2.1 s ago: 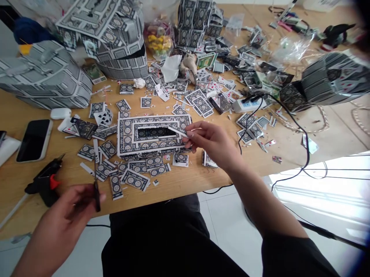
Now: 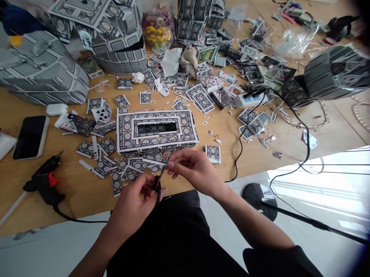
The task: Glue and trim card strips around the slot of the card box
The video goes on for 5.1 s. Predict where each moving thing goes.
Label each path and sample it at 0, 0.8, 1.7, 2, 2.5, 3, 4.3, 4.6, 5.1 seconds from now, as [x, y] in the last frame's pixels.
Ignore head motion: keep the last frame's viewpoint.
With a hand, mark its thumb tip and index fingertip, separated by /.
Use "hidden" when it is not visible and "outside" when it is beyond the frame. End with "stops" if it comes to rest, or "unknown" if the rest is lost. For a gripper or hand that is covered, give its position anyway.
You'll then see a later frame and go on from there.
black-handled scissors: [159, 181] [159, 181] [110, 180] [103, 175] stops
narrow white card strip: [166, 165] [166, 163] hidden hidden [157, 174] hidden [169, 132] stops
left hand: [164, 190]/[158, 187] [164, 187]/[161, 187] [113, 185]/[107, 185] [99, 182]/[98, 181] [154, 175]/[157, 168] [164, 131]/[163, 131] [163, 131]/[165, 133] [165, 132]/[168, 131] [166, 130]/[167, 130]
right hand: [163, 169]/[169, 164] [162, 167]/[166, 166] [154, 172]/[155, 161] [155, 168]/[153, 164] [154, 172]/[159, 158] [191, 121]/[186, 122] [177, 129]/[172, 134] stops

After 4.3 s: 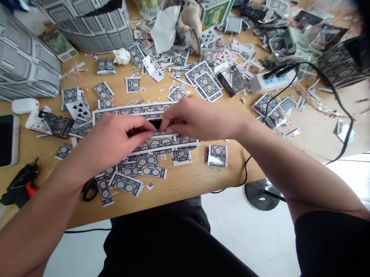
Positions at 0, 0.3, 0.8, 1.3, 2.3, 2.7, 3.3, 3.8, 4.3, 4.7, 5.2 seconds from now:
narrow white card strip: [160, 133] [162, 133] [162, 133] [152, 150] [128, 191] [123, 203] [133, 204] [127, 213] [116, 206] [115, 209] [121, 209]
black hot glue gun with red trigger: [20, 185] [20, 185] [20, 185] [18, 189] [13, 198] [8, 211] [54, 208] [68, 200] [54, 203] [56, 204] [63, 229]
left hand: [151, 133]/[156, 133] [155, 133]/[159, 132] [155, 132]/[158, 130] [12, 175]/[20, 163] [22, 213]/[13, 217] [27, 227]/[38, 214] [83, 211]/[88, 208] [113, 202]/[101, 194] [101, 201]/[90, 199] [101, 204]/[91, 199] [77, 238]/[94, 225]
right hand: [171, 129]/[164, 136] [174, 128]/[163, 136] [171, 129]/[164, 135] [162, 137]/[160, 136] [127, 198]/[131, 185] [117, 205]/[130, 190] [115, 211]/[127, 175] [99, 238]/[110, 190] [115, 228]/[131, 206] [106, 227]/[117, 205] [121, 215]/[124, 198]

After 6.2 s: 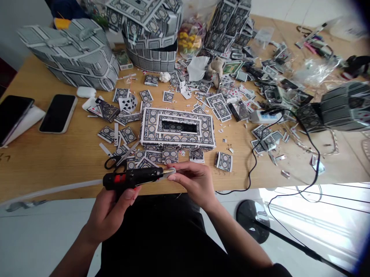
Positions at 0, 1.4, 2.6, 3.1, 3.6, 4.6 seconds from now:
narrow white card strip: [170, 172] [178, 169] [199, 126] hidden hidden [197, 130]
black hot glue gun with red trigger: [132, 179] [130, 182] hidden [69, 160] [85, 153] [131, 132]
right hand: [163, 180]/[169, 167] [177, 172]/[181, 165] [201, 129]/[197, 127] [191, 131]/[186, 131] [188, 133]/[184, 134] [208, 127]/[200, 129]

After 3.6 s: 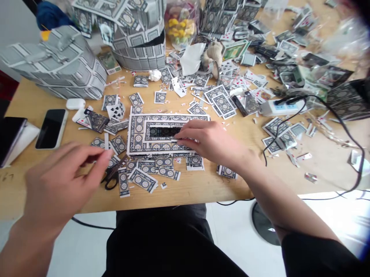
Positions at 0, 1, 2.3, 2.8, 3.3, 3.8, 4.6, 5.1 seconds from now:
narrow white card strip: hidden [186, 138] [184, 140] [184, 141] [183, 142] [182, 142] stops
black hot glue gun with red trigger: [63, 174] [67, 167] stops
left hand: [114, 153]/[113, 152] [182, 139]/[182, 138] [180, 137]/[185, 136] [181, 135]/[184, 137] [182, 136]/[185, 138] [174, 134]/[175, 137] [177, 138]/[174, 141] [178, 138]/[175, 141]
right hand: [178, 140]/[175, 141] [200, 132]/[191, 134] [192, 133]/[193, 140] [193, 138]/[196, 143] [191, 139]/[196, 143] [190, 140]/[196, 143] [188, 140]/[194, 143] [186, 142]/[190, 144]

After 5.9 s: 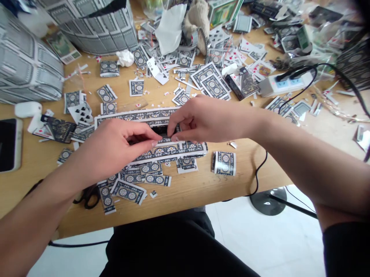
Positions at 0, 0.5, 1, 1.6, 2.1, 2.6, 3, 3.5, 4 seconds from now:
narrow white card strip: [166, 143] [167, 143] [164, 143] [159, 141] [153, 142] [153, 142] [153, 142] hidden hidden
black hot glue gun with red trigger: [35, 187] [35, 187] [35, 187] [35, 187] [35, 187] [38, 203] [32, 201] [99, 177] [178, 144]
left hand: [159, 142]/[161, 142] [159, 143]/[160, 143] [159, 142]/[160, 143] [153, 142]/[159, 138] [57, 217]/[59, 218] [34, 228]/[35, 231] [25, 231]/[24, 232] [85, 223]/[67, 216] [158, 224]/[155, 208]
right hand: [174, 140]/[171, 141] [182, 136]/[171, 137] [175, 143]/[175, 145] [163, 144]/[172, 148] [165, 152]/[194, 168] [126, 234]/[123, 237] [112, 245]/[112, 245] outside/[71, 236] [140, 204]/[153, 171]

